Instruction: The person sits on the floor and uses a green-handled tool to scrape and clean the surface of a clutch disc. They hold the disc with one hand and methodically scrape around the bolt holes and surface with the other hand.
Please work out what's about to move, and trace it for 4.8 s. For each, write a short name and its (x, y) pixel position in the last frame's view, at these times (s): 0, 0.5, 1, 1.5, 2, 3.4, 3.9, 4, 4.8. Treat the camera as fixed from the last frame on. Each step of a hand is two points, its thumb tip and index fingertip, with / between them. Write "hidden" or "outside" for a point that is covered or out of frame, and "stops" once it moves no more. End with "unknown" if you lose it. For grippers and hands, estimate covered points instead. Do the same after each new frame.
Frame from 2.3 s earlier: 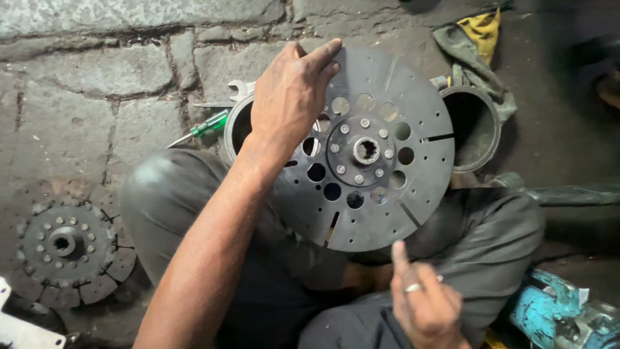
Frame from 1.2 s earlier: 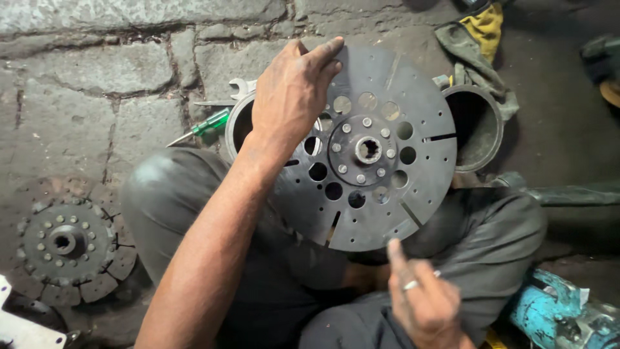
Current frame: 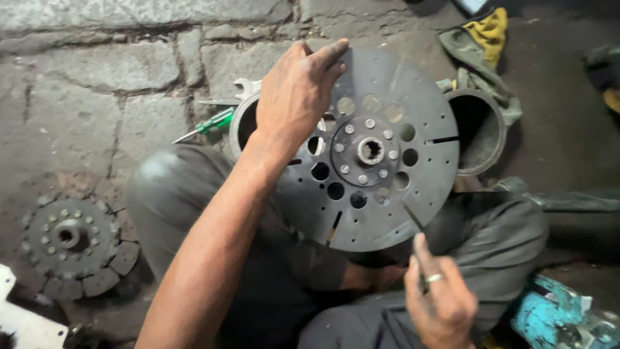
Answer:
green utility knife: (422, 276) (396, 256) (406, 263) (419, 291) (411, 263) (396, 250) (386, 227) (385, 229) (394, 225)
right hand: (406, 270)/(409, 244) (407, 267)/(406, 249) (403, 270)/(423, 242) (412, 312)/(408, 276) (407, 284)/(413, 244) (392, 267)/(396, 245) (390, 242)/(393, 205) (390, 242)/(394, 204) (389, 239)/(397, 199)

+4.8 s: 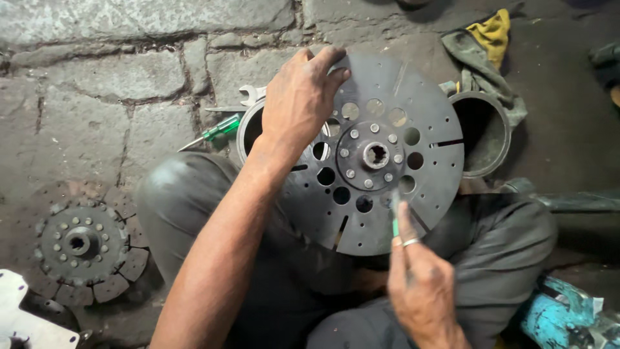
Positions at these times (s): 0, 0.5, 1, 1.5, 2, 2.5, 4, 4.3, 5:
green utility knife: (395, 229) hidden hidden hidden hidden hidden hidden hidden (376, 271)
right hand: (391, 242)/(397, 203) (387, 244)/(390, 217) (388, 248)/(390, 207) (395, 245)/(396, 208) (419, 255)/(417, 220) (419, 259)/(418, 221) (400, 279)/(401, 251) (397, 283)/(394, 248) (378, 284)/(376, 255)

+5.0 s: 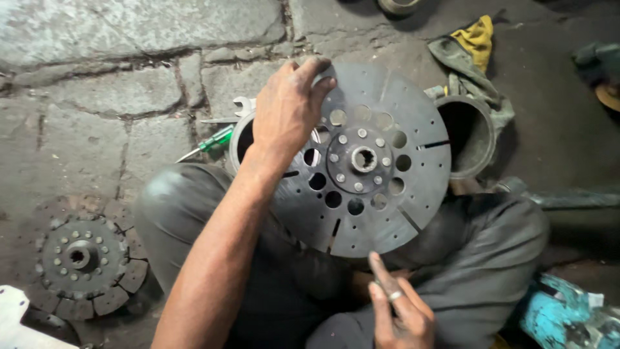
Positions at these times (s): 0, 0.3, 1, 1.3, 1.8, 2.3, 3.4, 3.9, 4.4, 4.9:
green utility knife: (374, 272) (377, 276) (370, 270) (372, 267) (393, 266) hidden (459, 284) (508, 293) (470, 293) (462, 290)
right hand: (377, 286)/(374, 257) (379, 281)/(378, 253) (369, 282)/(366, 252) (372, 280)/(371, 249) (391, 279)/(394, 247) (380, 279)/(380, 256) (446, 295)/(454, 263) (517, 317)/(517, 279) (483, 300)/(471, 292) (479, 310)/(458, 286)

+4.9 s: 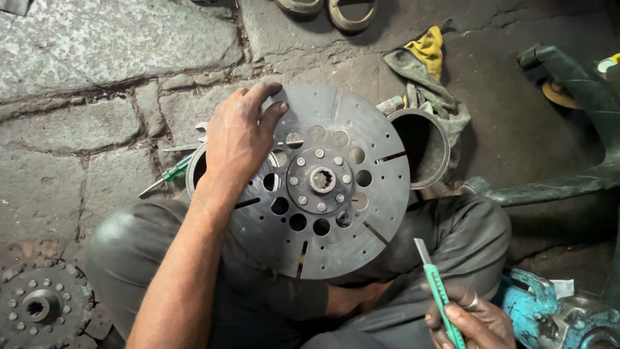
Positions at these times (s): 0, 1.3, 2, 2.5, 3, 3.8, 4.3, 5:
green utility knife: (439, 294) (402, 245) (405, 248) (403, 255) (413, 253) (418, 227) (484, 274) (456, 223)
right hand: (456, 313)/(435, 290) (403, 260)/(403, 224) (409, 272)/(401, 229) (415, 268)/(401, 230) (420, 266)/(407, 228) (424, 246)/(411, 211) (496, 278)/(454, 243) (420, 222)/(429, 209)

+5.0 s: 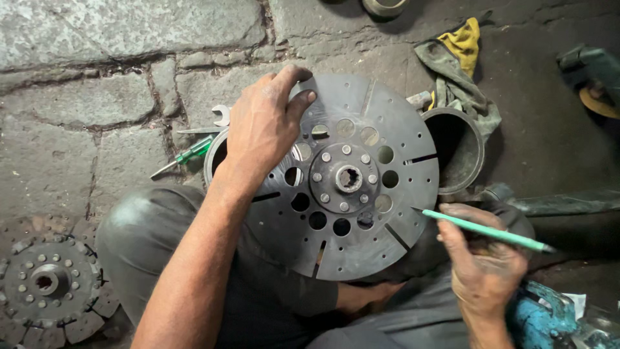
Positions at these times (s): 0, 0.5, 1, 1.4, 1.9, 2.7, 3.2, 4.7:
green utility knife: (482, 230) (468, 254) (466, 258) (440, 274) (418, 284) (430, 265) (420, 270) (436, 252)
right hand: (443, 225)/(454, 212) (429, 230)/(439, 223) (430, 233)/(439, 224) (416, 245)/(428, 237) (408, 252)/(414, 244) (415, 237)/(425, 235) (410, 247)/(422, 240) (422, 238)/(427, 225)

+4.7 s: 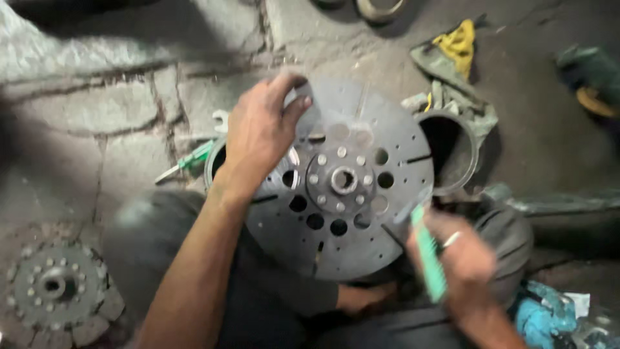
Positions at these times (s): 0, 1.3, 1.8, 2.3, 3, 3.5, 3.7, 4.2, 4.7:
green utility knife: (428, 252) (403, 270) (397, 268) (398, 269) (428, 227) (428, 216) (429, 216) (419, 234) (417, 226)
right hand: (415, 239)/(419, 226) (394, 240)/(404, 232) (387, 235)/(394, 224) (386, 238)/(392, 229) (393, 216)/(398, 201) (387, 208)/(392, 195) (388, 202)/(392, 189) (383, 209)/(389, 196) (377, 212)/(383, 200)

